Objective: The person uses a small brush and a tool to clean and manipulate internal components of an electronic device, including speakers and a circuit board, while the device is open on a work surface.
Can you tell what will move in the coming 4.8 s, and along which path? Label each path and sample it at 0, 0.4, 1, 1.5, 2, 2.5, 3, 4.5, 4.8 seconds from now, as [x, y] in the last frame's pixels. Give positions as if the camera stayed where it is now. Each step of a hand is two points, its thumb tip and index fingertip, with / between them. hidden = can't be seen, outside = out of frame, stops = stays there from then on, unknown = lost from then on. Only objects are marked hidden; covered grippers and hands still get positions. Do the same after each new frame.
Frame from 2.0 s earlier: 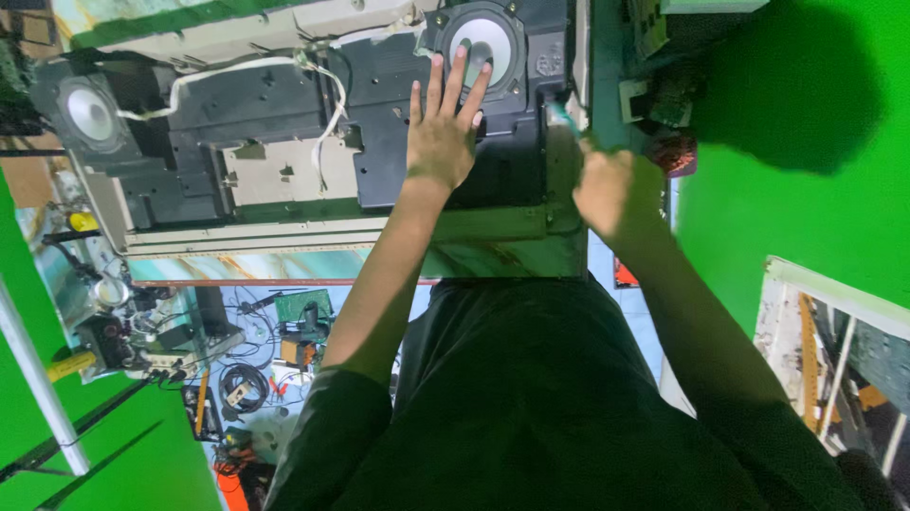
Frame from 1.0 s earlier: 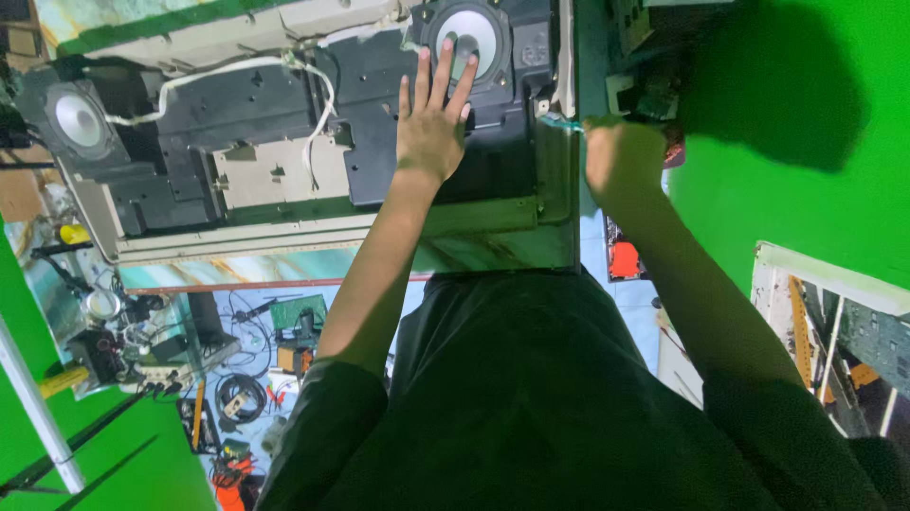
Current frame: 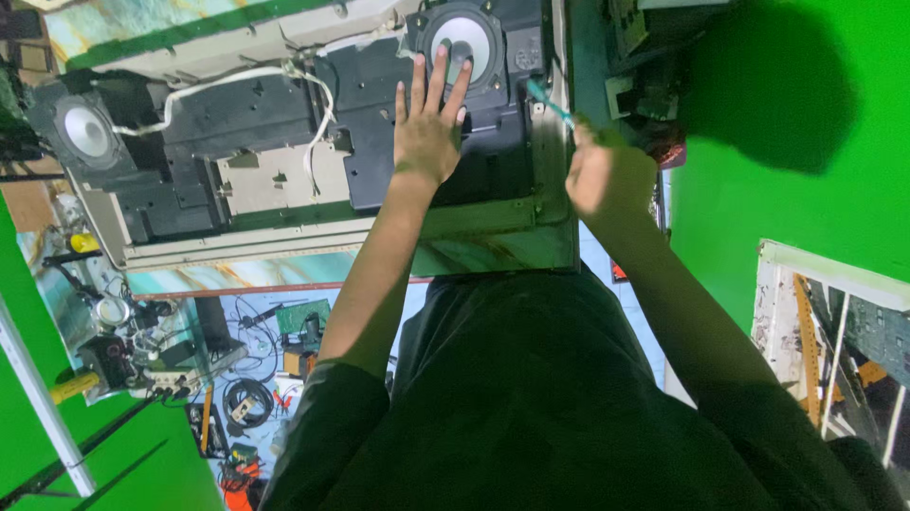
teal toothbrush: [560, 111] [533, 136] [535, 131] [533, 151] [553, 119] [530, 32] outside outside outside
left hand: [460, 113]/[468, 61] [460, 113]/[467, 60] [461, 116]/[466, 64] [458, 115]/[466, 65] [464, 115]/[471, 62] [465, 109]/[469, 54] [473, 74]/[457, 12] [493, 32]/outside [493, 38]/outside
right hand: [578, 146]/[576, 119] [531, 177]/[534, 184] [537, 183]/[547, 186] [539, 190]/[551, 202] [577, 146]/[577, 122] [563, 90]/[546, 42] [565, 54]/[546, 7] outside outside

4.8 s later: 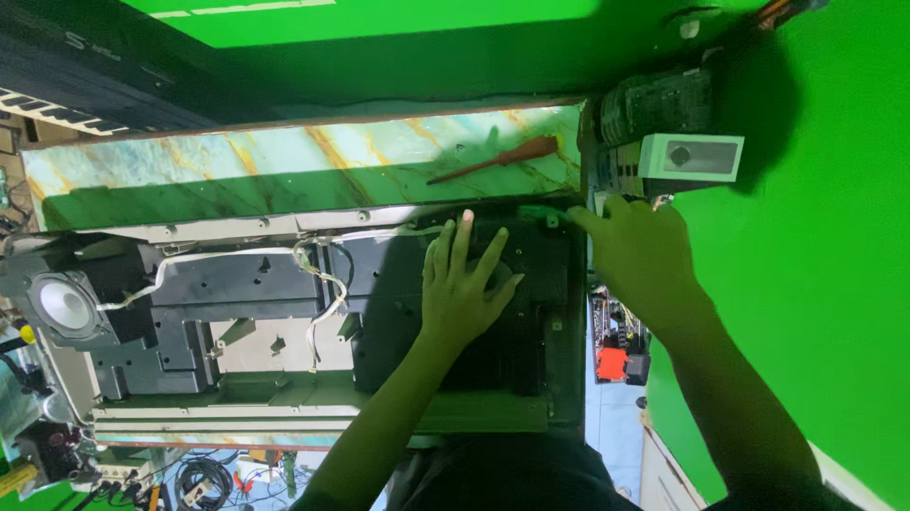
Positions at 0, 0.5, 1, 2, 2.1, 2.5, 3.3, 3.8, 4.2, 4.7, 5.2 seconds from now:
teal toothbrush: [557, 214] [540, 210] [528, 210] [526, 212] [537, 198] [524, 209] [544, 224] [563, 239] [532, 211] [523, 220] [470, 222]
left hand: [518, 278]/[504, 231] [517, 279]/[500, 233] [517, 273]/[502, 232] [523, 272]/[509, 231] [522, 271]/[505, 229] [522, 273]/[506, 231] [517, 271]/[503, 230] [498, 259]/[445, 227] [463, 259]/[424, 226] [483, 265]/[423, 227] [485, 265]/[427, 226]
right hand: [606, 249]/[577, 211] [599, 229]/[569, 199] [571, 219]/[545, 200] [556, 218]/[537, 202] [550, 224]/[534, 214] [555, 215]/[554, 215] [537, 247]/[543, 258] [615, 284]/[614, 256] [576, 240]/[564, 219] [560, 249]/[547, 223] [485, 274]/[490, 253]

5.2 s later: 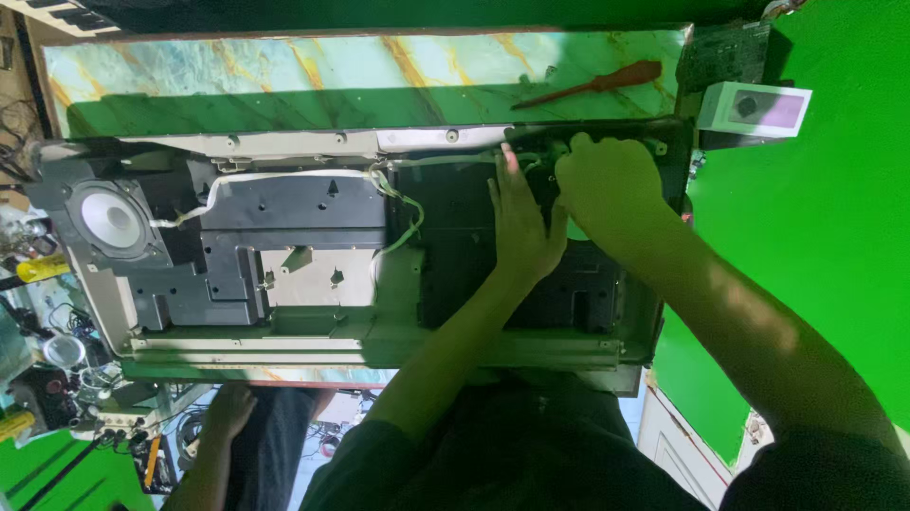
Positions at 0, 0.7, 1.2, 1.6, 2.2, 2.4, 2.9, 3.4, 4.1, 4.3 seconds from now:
teal toothbrush: [562, 150] [572, 162] hidden hidden hidden [585, 143] [602, 133] [600, 128] [578, 133] [547, 132]
right hand: [572, 205]/[580, 183] [592, 185]/[581, 158] [576, 199]/[590, 166] [579, 164]/[587, 150] [601, 144]/[606, 137] [621, 143]/[617, 135] [666, 137]/[648, 129] [629, 147]/[614, 129] [605, 146]/[617, 137] [560, 144]/[571, 135]

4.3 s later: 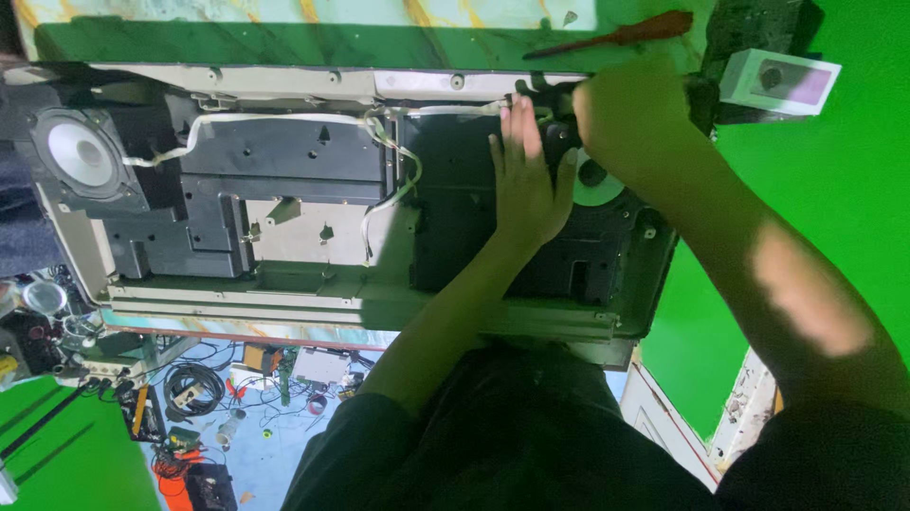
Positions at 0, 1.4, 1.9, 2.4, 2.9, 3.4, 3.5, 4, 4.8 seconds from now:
teal toothbrush: [566, 91] [564, 118] [551, 159] [542, 190] [535, 214] [532, 240] [528, 231] [534, 229] [528, 252]
left hand: [572, 152]/[526, 103] [489, 181]/[473, 137] [500, 187]/[470, 148] [499, 187]/[472, 143] [492, 188]/[474, 143] [489, 186]/[478, 144] [482, 185]/[476, 143] [490, 186]/[481, 147] [480, 192]/[480, 146]
right hand: [579, 106]/[592, 96] [583, 171]/[596, 157] [576, 157]/[582, 145] [585, 124]/[609, 129] [531, 279]/[533, 236] [532, 285]/[534, 252] [534, 287]/[538, 249] [540, 272]/[542, 244] [548, 192]/[557, 183]

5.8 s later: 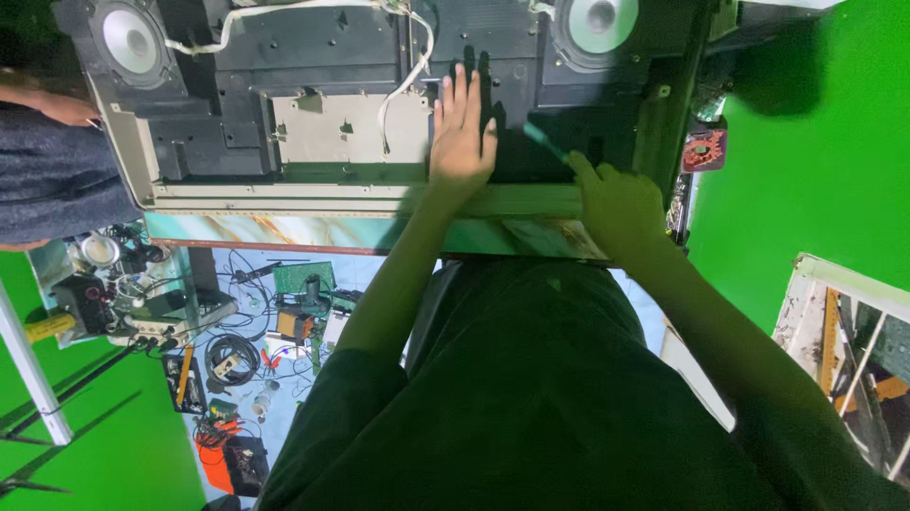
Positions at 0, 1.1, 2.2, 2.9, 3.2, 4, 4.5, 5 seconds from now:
teal toothbrush: [555, 149] [562, 164] [541, 155] [524, 155] [520, 150] [535, 145] [512, 107] [499, 108]
left hand: [488, 126]/[472, 74] [482, 157]/[456, 119] [433, 147]/[406, 115] [433, 150]/[408, 113] [425, 149]/[402, 112] [414, 153]/[406, 112] [417, 154]/[412, 115] [416, 140]/[400, 93]
right hand: [581, 191]/[575, 158] [614, 178]/[575, 158] [581, 171]/[555, 149] [572, 160]/[541, 142] [571, 159]/[538, 136] [553, 199]/[554, 156] [526, 166]/[533, 121] [520, 162]/[526, 114]

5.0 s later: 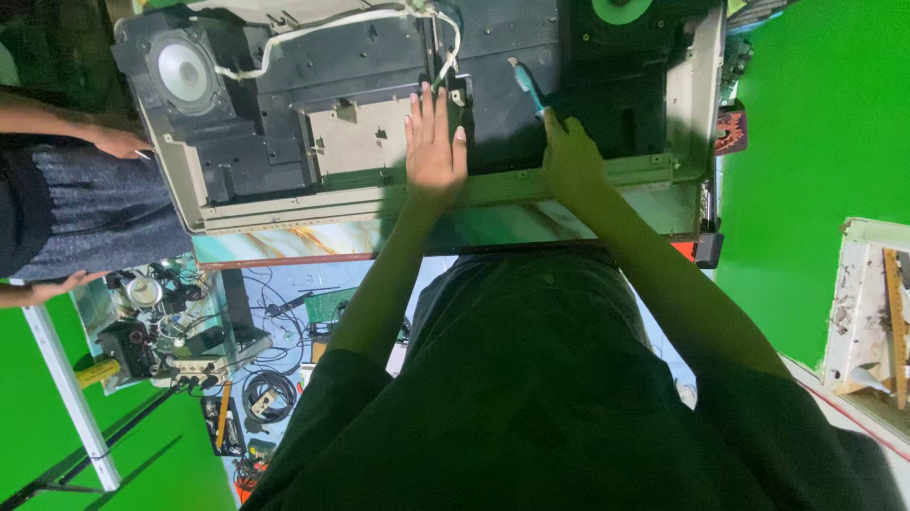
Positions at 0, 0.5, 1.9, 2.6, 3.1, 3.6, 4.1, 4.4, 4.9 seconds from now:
teal toothbrush: [533, 95] [548, 65] [534, 126] [540, 80] [513, 116] [544, 66] [517, 164] [517, 152] [526, 59]
left hand: [457, 132]/[439, 89] [459, 133]/[439, 90] [456, 129]/[436, 86] [445, 135]/[418, 99] [444, 131]/[421, 88] [436, 129]/[417, 88] [439, 125]/[425, 85] [446, 123]/[434, 82] [451, 124]/[425, 82]
right hand: [558, 146]/[560, 98] [548, 118]/[557, 101] [567, 147]/[575, 133] [573, 132]/[548, 98] [558, 124]/[531, 107] [573, 112]/[556, 81] [562, 166]/[538, 142] [569, 164]/[543, 134] [525, 112]/[539, 91]

